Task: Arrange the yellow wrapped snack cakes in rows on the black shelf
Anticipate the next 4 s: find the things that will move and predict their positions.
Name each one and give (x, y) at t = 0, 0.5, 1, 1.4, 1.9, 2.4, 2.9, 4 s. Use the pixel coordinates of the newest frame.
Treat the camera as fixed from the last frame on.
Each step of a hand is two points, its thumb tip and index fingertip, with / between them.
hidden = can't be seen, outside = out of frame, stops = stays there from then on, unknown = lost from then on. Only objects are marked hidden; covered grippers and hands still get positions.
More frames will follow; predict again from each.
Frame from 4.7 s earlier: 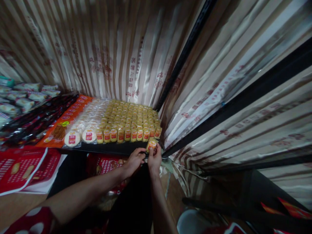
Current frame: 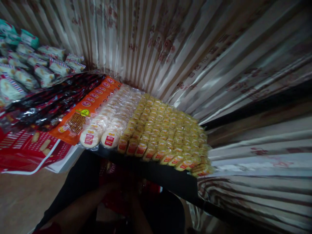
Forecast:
yellow wrapped snack cake: hidden hidden (129, 190) (140, 200) (188, 192) (203, 178) (200, 172) (196, 168)

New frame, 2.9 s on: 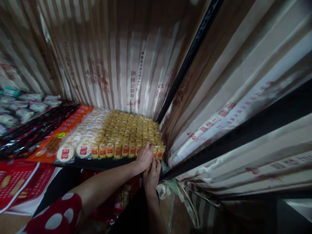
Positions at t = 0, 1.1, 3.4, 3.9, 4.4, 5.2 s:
yellow wrapped snack cake: hidden hidden hidden (99, 191) (106, 189) (139, 164)
left hand: (151, 154)/(155, 148) (151, 165)/(157, 160) (110, 180)/(112, 181) (100, 191)/(101, 192) (105, 191)/(109, 184) (137, 167)/(138, 163)

